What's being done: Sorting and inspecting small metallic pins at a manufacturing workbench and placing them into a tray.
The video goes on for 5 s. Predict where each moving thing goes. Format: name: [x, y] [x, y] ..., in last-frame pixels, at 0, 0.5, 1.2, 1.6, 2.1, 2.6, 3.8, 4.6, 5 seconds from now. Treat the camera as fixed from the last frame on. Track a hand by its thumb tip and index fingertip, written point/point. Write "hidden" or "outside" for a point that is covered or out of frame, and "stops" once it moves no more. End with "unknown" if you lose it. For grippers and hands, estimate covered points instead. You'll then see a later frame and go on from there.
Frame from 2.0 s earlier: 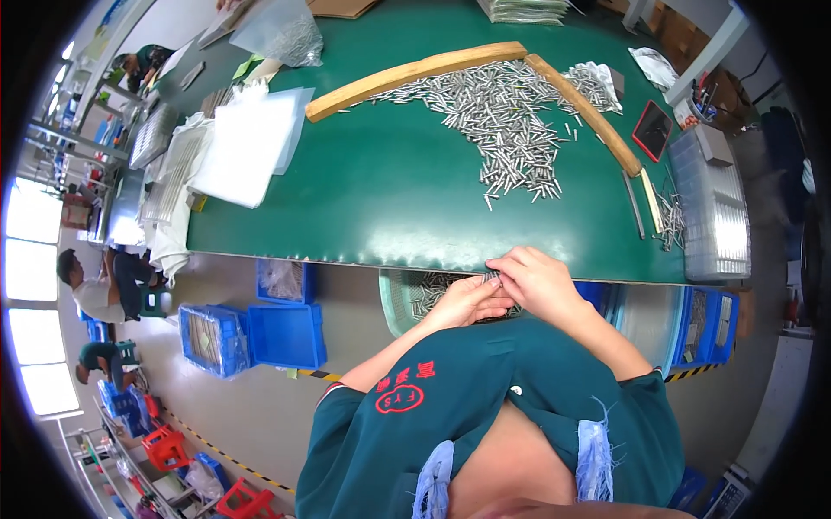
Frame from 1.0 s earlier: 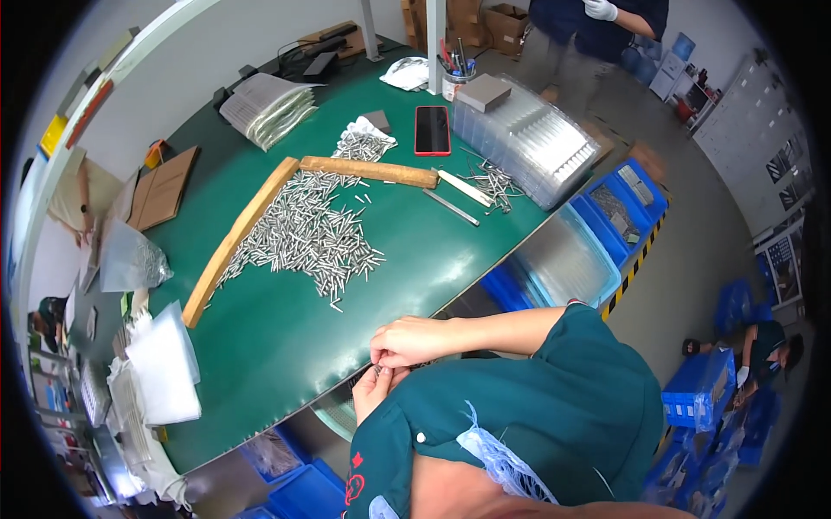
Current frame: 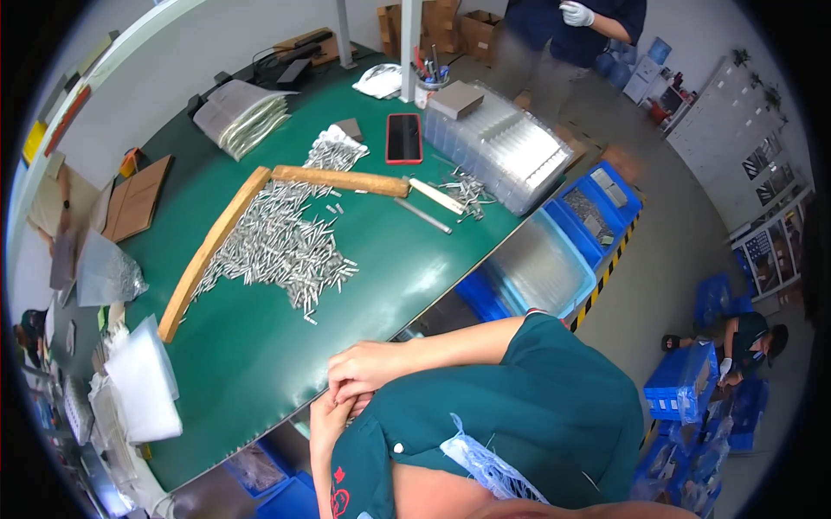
bunch of small metal pins: hidden hidden [350, 395] [345, 394] [337, 394] [336, 395] [339, 392] [339, 383] [317, 339]
right hand: [344, 398]/[340, 392] [343, 404]/[339, 400] [356, 381]/[327, 370] [350, 371]/[327, 367] [347, 382]/[340, 383] [347, 383]/[347, 377] [346, 376]/[339, 379] [330, 378]/[330, 377] [302, 334]/[306, 337]

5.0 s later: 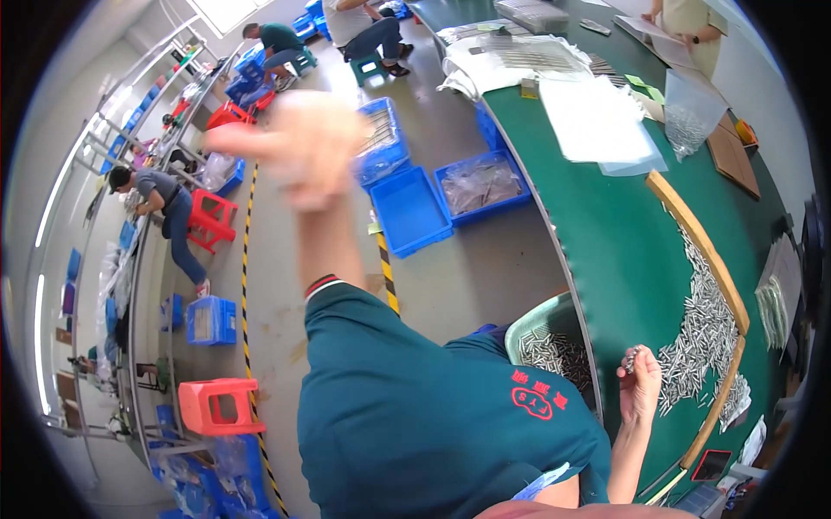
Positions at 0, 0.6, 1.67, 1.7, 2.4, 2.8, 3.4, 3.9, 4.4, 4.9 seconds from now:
bunch of small metal pins: [630, 359] [623, 358] [635, 374] [634, 372] [602, 373] [600, 369] [589, 372] [578, 357] [564, 352] [560, 347]
left hand: [195, 160]/[277, 210] [49, 327]/[52, 325] [563, 180]/[569, 234] [589, 236]/[586, 270] [601, 388]/[594, 391] [597, 387]/[589, 392] [588, 384]/[581, 393] [585, 368]/[576, 380] [571, 359]/[565, 372] [567, 352]/[561, 364]
right hand: [640, 348]/[633, 348] [632, 347]/[627, 348] [642, 365]/[641, 364] [640, 365]/[638, 364] [608, 378]/[612, 374] [605, 373]/[611, 369] [592, 377]/[599, 372] [610, 436]/[609, 420] [569, 483]/[567, 473] [568, 480]/[570, 467]

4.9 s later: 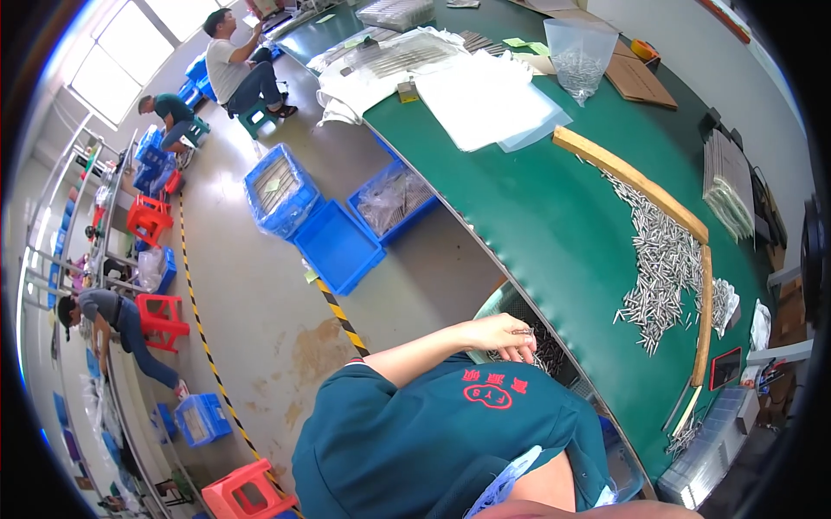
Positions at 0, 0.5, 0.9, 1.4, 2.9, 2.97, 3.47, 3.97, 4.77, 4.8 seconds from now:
bunch of small metal pins: [523, 332] [543, 334] [542, 341] [549, 328] [554, 353] [553, 351] [547, 335] [549, 339] [570, 350] [571, 348]
left hand: [532, 335]/[531, 347] [553, 343]/[550, 359] [549, 346]/[545, 358] [557, 333]/[556, 351] [560, 365]/[555, 380] [559, 366]/[554, 380] [555, 342]/[551, 356] [556, 346]/[550, 362] [556, 368]/[559, 372] [555, 367]/[560, 371]
right hand: [583, 447]/[580, 434] [580, 447]/[579, 429] [572, 445]/[569, 427] [614, 404]/[618, 380] [561, 357]/[564, 347] [561, 353]/[564, 346] [574, 336]/[565, 328] [571, 339]/[553, 334] [582, 337]/[567, 333] [582, 336]/[568, 332]

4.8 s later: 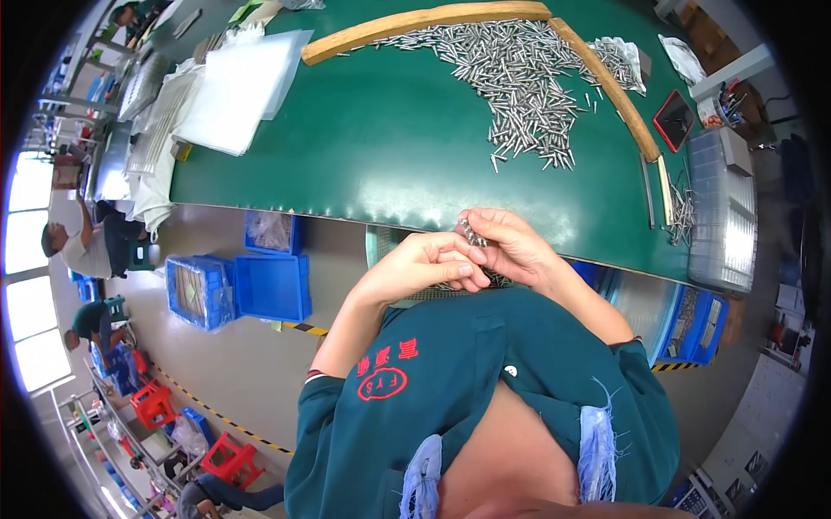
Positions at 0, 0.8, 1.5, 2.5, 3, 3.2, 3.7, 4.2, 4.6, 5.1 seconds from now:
bunch of small metal pins: [471, 234] [473, 255] hidden hidden hidden hidden hidden hidden hidden hidden
left hand: [467, 266]/[480, 262] [437, 257]/[452, 251] [439, 262]/[454, 240] [455, 255]/[473, 237] [458, 252]/[476, 234] [458, 251]/[475, 233] [460, 243]/[476, 226] [514, 166]/[505, 135] [505, 163]/[491, 141] [498, 180]/[486, 160]
right hand: [472, 214]/[456, 220] [470, 243]/[462, 241] [480, 234]/[471, 214] [499, 202]/[492, 185] [519, 178]/[518, 148] [521, 182]/[520, 153] [536, 179]/[535, 155] [522, 173]/[530, 128] [509, 183]/[509, 138] [514, 180]/[515, 154]

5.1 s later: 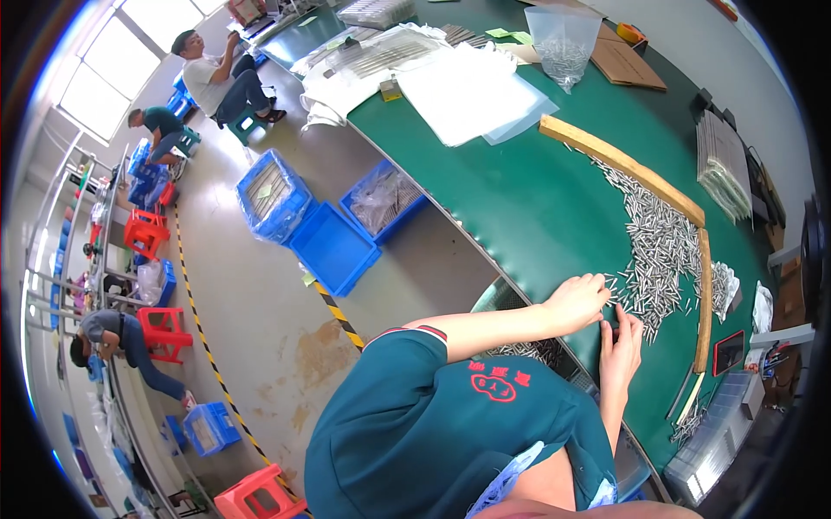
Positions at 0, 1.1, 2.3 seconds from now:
small cluster of metal pins: [608, 297] [595, 320] [587, 316]
left hand: [595, 318]/[599, 299] [586, 322]/[589, 312] [545, 278]/[553, 265]
right hand: [606, 325]/[619, 308] [596, 328]/[602, 324] [583, 334]/[599, 313]

